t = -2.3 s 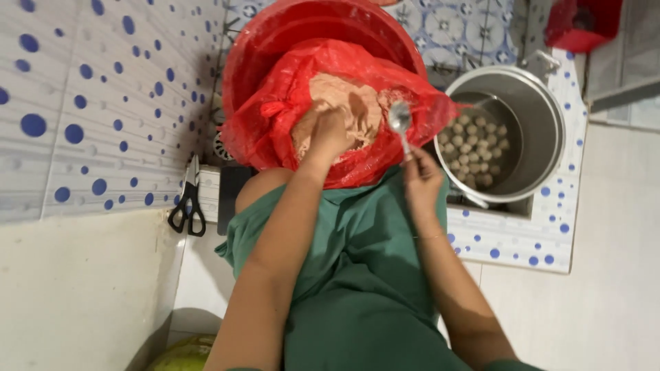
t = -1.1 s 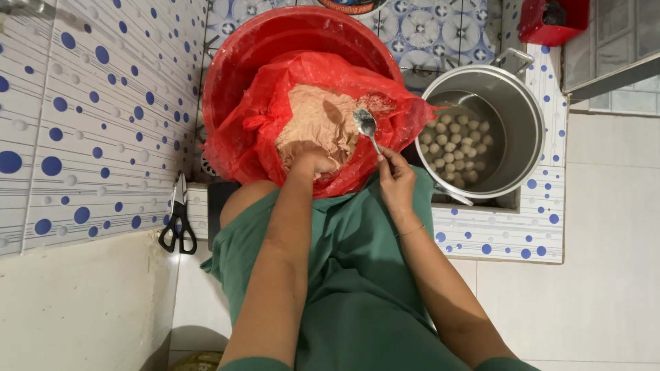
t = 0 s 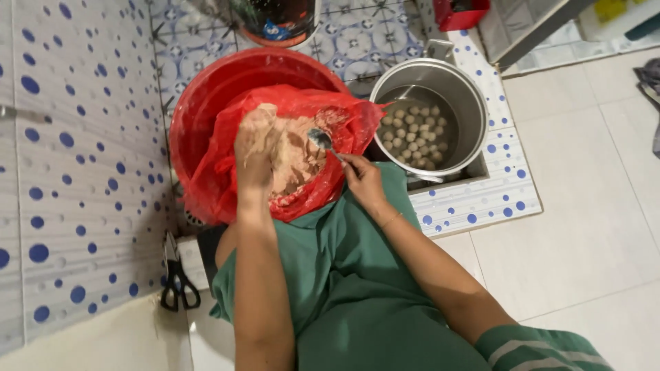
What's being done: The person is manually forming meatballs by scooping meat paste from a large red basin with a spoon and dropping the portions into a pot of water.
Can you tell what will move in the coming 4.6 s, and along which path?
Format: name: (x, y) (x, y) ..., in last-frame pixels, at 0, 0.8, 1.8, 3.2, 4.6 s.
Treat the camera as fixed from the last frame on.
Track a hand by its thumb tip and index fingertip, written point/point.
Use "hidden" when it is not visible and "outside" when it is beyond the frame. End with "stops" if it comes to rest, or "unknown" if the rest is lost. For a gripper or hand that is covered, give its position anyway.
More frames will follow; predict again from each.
left hand: (276, 130)/(255, 122) (298, 142)/(276, 131) (294, 152)/(287, 142) (271, 123)/(283, 138) (291, 149)/(286, 133)

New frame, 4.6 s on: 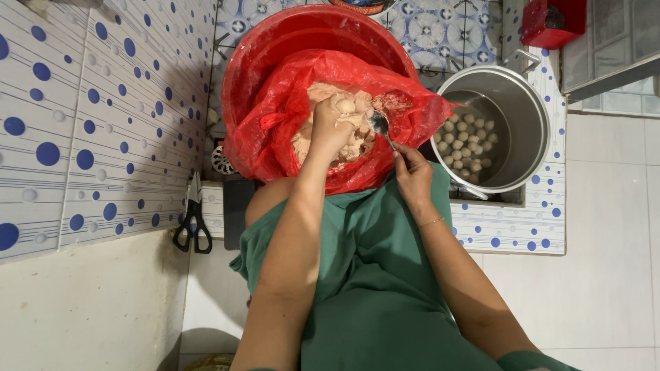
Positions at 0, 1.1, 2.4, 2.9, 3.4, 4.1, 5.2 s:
metal spoon: (386, 135) (390, 100) (405, 118) (473, 152) (488, 119) (389, 138) (390, 125)
raw meatball: (345, 105) (348, 102) (394, 107) (463, 147) hidden hidden hidden
left hand: (355, 123)/(356, 105) (365, 119)/(363, 102) (356, 124)/(350, 115) (355, 128)/(351, 119) (359, 127)/(357, 114) (358, 121)/(350, 101) (347, 87)/(350, 102)
right hand: (396, 154)/(392, 147) (411, 123)/(404, 113) (426, 134)/(423, 125) (485, 162)/(483, 156) (504, 141)/(497, 130) (406, 158)/(397, 149) (412, 153)/(405, 140)

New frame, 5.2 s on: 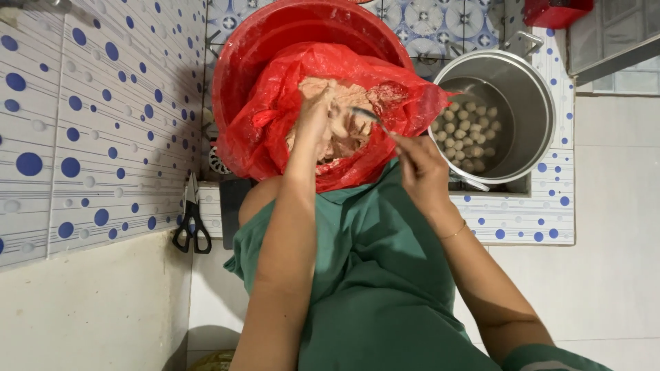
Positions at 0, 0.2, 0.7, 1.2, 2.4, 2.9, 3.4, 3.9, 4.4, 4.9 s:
metal spoon: (376, 121) (386, 124) (387, 128) (392, 126) (385, 124) (386, 124) (358, 101) (263, 256) (277, 255) (381, 40)
left hand: (334, 83)/(338, 98) (344, 125)/(341, 127) (328, 141)/(327, 141) (329, 150)/(319, 138) (333, 89)/(323, 88) (350, 93)/(337, 87) (342, 108)/(335, 89) (338, 104)/(337, 93) (347, 103)/(340, 88) (362, 110)/(347, 99)
right hand: (400, 148)/(392, 135) (399, 151)/(395, 137) (396, 154)/(395, 141) (400, 152)/(399, 140) (396, 149)/(393, 138) (396, 148)/(394, 136) (402, 141)/(381, 113) (312, 283)/(340, 334) (321, 294)/(338, 288) (414, 75)/(402, 58)

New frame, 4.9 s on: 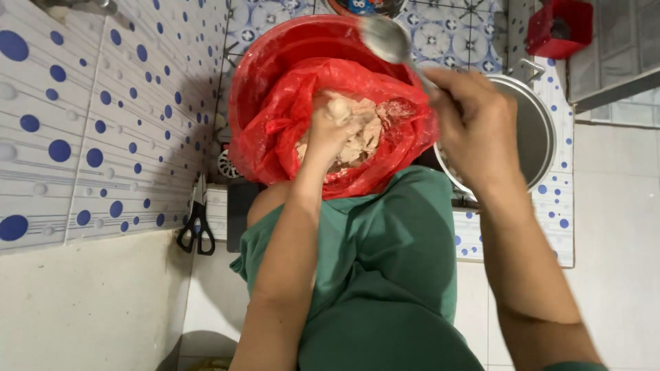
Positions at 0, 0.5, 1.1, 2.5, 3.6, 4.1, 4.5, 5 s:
metal spoon: (404, 58) (407, 131) (401, 138) (401, 137) (369, 124) (444, 120) (487, 159) (488, 149)
raw meatball: (338, 108) (342, 111) (345, 113) (347, 116) (354, 116) (434, 106) (476, 153) hidden
left hand: (375, 123)/(361, 111) (367, 122)/(357, 105) (353, 109)/(357, 121) (377, 124)/(365, 109) (359, 126)/(356, 123) (355, 125)/(354, 126) (349, 137)/(349, 135) (332, 141)/(328, 141)
right hand: (434, 91)/(423, 76) (419, 156)/(415, 145) (411, 160)/(409, 147) (410, 161)/(407, 149) (391, 144)/(381, 135) (461, 142)/(460, 131) (497, 171)/(492, 165) (499, 162)/(491, 156)

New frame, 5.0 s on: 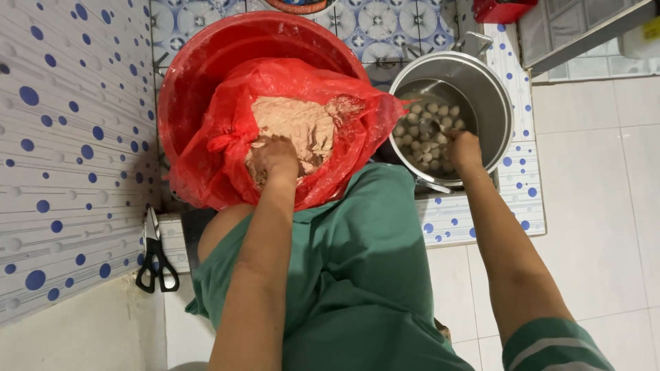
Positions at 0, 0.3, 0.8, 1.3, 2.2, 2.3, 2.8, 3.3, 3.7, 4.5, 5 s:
metal spoon: (440, 130) (443, 129) (458, 134) (445, 104) (347, 131) stops
raw meatball: hidden hidden hidden hidden hidden hidden (256, 120) (260, 119) (279, 121) stops
left hand: (280, 147)/(278, 147) (272, 156)/(261, 141) (289, 87)/(297, 103) (282, 116)/(277, 114) (240, 94)/(269, 115) (268, 110)/(271, 115) (290, 124)/(274, 124) (268, 94)/(280, 119) (311, 130)/(300, 120) (310, 125)/(295, 112) (309, 126)/(294, 124)
right hand: (453, 141)/(445, 136) (453, 142)/(446, 137) (469, 139)/(465, 137) (454, 132)/(450, 124) (360, 156)/(355, 142) (358, 155)/(352, 141) stops

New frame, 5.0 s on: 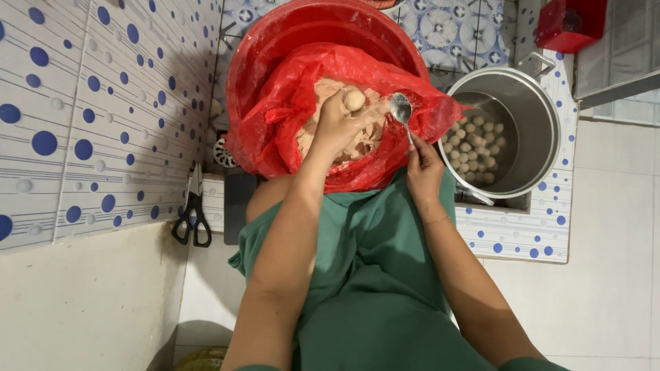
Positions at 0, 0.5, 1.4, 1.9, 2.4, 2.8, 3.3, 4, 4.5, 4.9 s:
metal spoon: (406, 123) (406, 123) (406, 122) (406, 122) (420, 112) (394, 101) (380, 105) (403, 119) (490, 149) (490, 142)
raw meatball: (354, 100) (354, 105) (355, 106) (355, 105) (356, 103) (364, 105) (360, 99) (392, 107) (478, 143) hidden
left hand: (384, 111)/(368, 106) (383, 115)/(371, 102) (387, 114)/(379, 101) (378, 116)/(367, 117) (386, 107)/(378, 103) (389, 119)/(379, 107) (387, 110)/(372, 110) (371, 117)/(371, 118) (360, 125)/(359, 121) (340, 134)/(341, 125)
right hand: (413, 145)/(411, 131) (413, 145)/(411, 131) (413, 146)/(411, 132) (413, 146)/(412, 132) (430, 141)/(429, 125) (420, 130)/(408, 114) (407, 128)/(390, 117) (430, 144)/(422, 130) (499, 163)/(496, 157) (502, 156)/(496, 152)

